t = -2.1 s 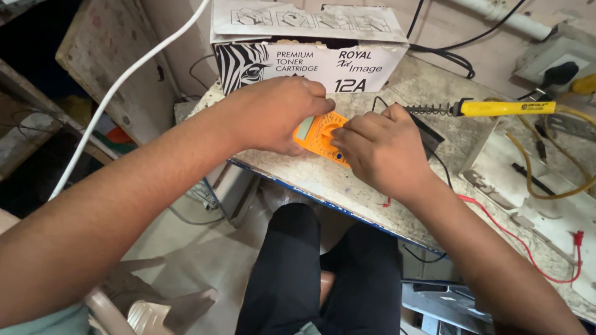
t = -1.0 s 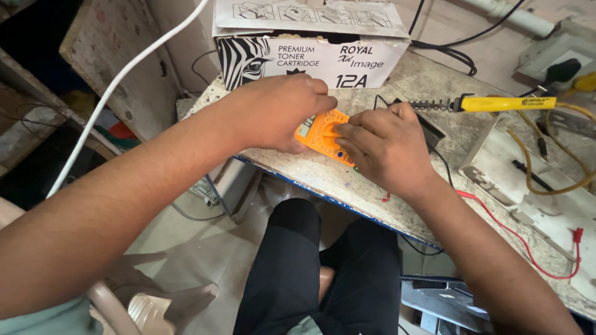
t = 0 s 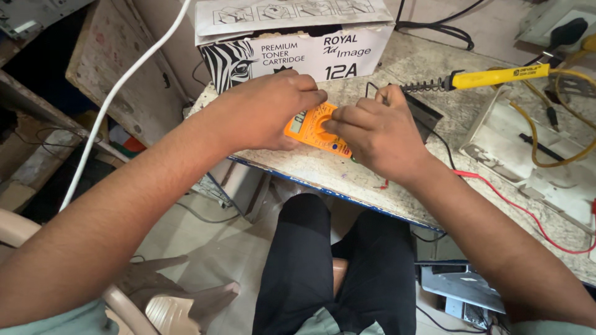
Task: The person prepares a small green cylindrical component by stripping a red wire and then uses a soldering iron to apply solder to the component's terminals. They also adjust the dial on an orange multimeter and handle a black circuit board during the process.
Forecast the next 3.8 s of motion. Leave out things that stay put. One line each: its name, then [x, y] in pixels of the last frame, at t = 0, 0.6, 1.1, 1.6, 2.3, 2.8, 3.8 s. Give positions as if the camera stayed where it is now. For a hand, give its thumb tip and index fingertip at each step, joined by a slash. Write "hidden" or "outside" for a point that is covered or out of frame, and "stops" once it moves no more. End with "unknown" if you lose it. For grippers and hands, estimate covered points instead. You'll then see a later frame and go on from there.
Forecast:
left hand: [293, 148]/[322, 101] [294, 149]/[321, 99] [297, 152]/[317, 102] [297, 153]/[318, 102] [299, 153]/[317, 101] [298, 152]/[317, 101] [299, 155]/[307, 103]
right hand: [346, 138]/[328, 125] [362, 114]/[350, 102] [333, 141]/[335, 127] [333, 141]/[336, 127] [329, 141]/[336, 125] [329, 140]/[336, 126] [327, 142]/[324, 126]

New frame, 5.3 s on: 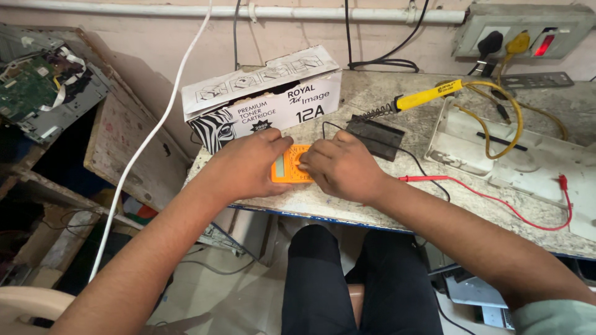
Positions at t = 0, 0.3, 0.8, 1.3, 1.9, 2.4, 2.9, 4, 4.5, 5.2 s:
left hand: [287, 193]/[289, 143] [285, 191]/[288, 143] [282, 191]/[281, 146] [278, 186]/[276, 146] [286, 202]/[299, 143] stops
right hand: [307, 171]/[306, 163] [314, 168]/[307, 157] [334, 144]/[331, 138] [336, 146]/[334, 141] [337, 151]/[338, 145] outside [343, 297]/[328, 298] [403, 149]/[419, 155] [394, 136]/[417, 141] [399, 138]/[414, 139]

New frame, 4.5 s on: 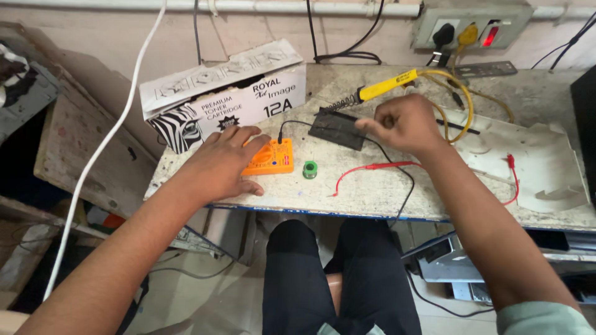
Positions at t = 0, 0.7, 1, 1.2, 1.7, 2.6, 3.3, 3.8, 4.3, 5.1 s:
small green spool: [310, 169] [310, 169] [310, 169] [310, 169] [311, 169] [298, 168] stops
left hand: [258, 197]/[267, 137] [257, 197]/[265, 138] [257, 197]/[265, 138] [259, 195]/[279, 136] [290, 223]/[312, 174] [283, 216]/[299, 175] [277, 211]/[296, 176] stops
right hand: [359, 127]/[381, 130] [364, 128]/[378, 128] [366, 129]/[377, 131] [357, 151]/[364, 149] [345, 174]/[347, 166] [335, 170]/[338, 155] [329, 169]/[330, 160] [335, 161]/[335, 153] [330, 151]/[333, 142] [336, 143]/[340, 135]

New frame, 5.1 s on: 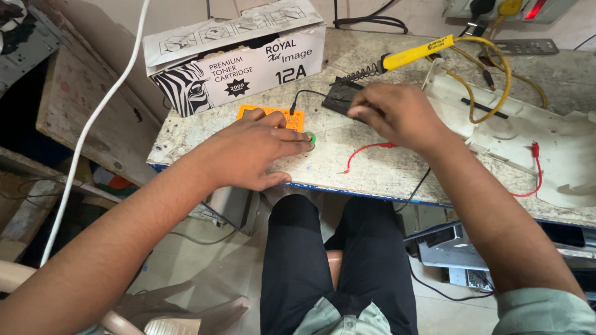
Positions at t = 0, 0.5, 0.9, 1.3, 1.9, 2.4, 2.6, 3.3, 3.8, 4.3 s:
left hand: [283, 183]/[308, 149] [279, 177]/[309, 135] [267, 171]/[272, 102] [267, 170]/[267, 104] [267, 170]/[252, 102] [267, 170]/[256, 100] [272, 172]/[273, 84] [297, 181]/[316, 124] [272, 170]/[292, 104] [259, 188]/[264, 103]
right hand: [353, 116]/[358, 108] [366, 106]/[384, 116] [369, 108]/[387, 116] [368, 110]/[388, 116] [390, 87]/[407, 105] [345, 134]/[373, 130] [341, 136]/[372, 134] [339, 128]/[357, 125] [407, 68]/[418, 75] [406, 73]/[420, 71]

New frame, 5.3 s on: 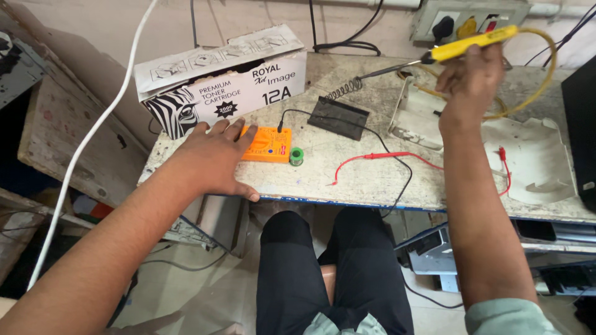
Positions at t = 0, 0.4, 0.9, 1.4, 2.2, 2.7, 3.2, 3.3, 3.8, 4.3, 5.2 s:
yellow soldering iron: [452, 50] [548, 188] hidden hidden [450, 49] [433, 60] [425, 59] [441, 54] [420, 50] [403, 61] [378, 77]
left hand: [252, 203]/[250, 126] [252, 204]/[255, 122] [253, 203]/[256, 123] [252, 203]/[256, 123] [252, 203]/[258, 122] [277, 187]/[294, 137] [270, 196]/[298, 155] [269, 197]/[298, 156] [270, 198]/[297, 156] [271, 198]/[301, 159] [253, 194]/[282, 150]
right hand: [473, 47]/[470, 41] [571, 181]/[556, 181] [548, 224]/[534, 238] [531, 215]/[525, 222] [477, 39]/[464, 38] [466, 49]/[459, 50] [491, 46]/[474, 51] [485, 42]/[472, 45] [436, 44]/[436, 37] [418, 54]/[413, 53] [362, 97]/[372, 80]

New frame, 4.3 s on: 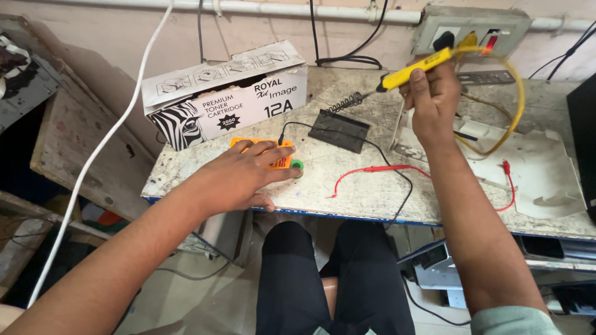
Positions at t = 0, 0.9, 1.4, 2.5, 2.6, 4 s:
yellow soldering iron: [400, 76] [372, 93] stops
left hand: [270, 210]/[301, 172] [253, 205]/[283, 162] [259, 204]/[283, 156] [267, 213]/[287, 143] [267, 211]/[287, 143] [267, 212]/[290, 147]
right hand: [416, 70]/[412, 68] [362, 110]/[372, 94] [356, 117]/[360, 100] [363, 116]/[369, 102] [362, 116]/[368, 102] [371, 112]/[374, 101]

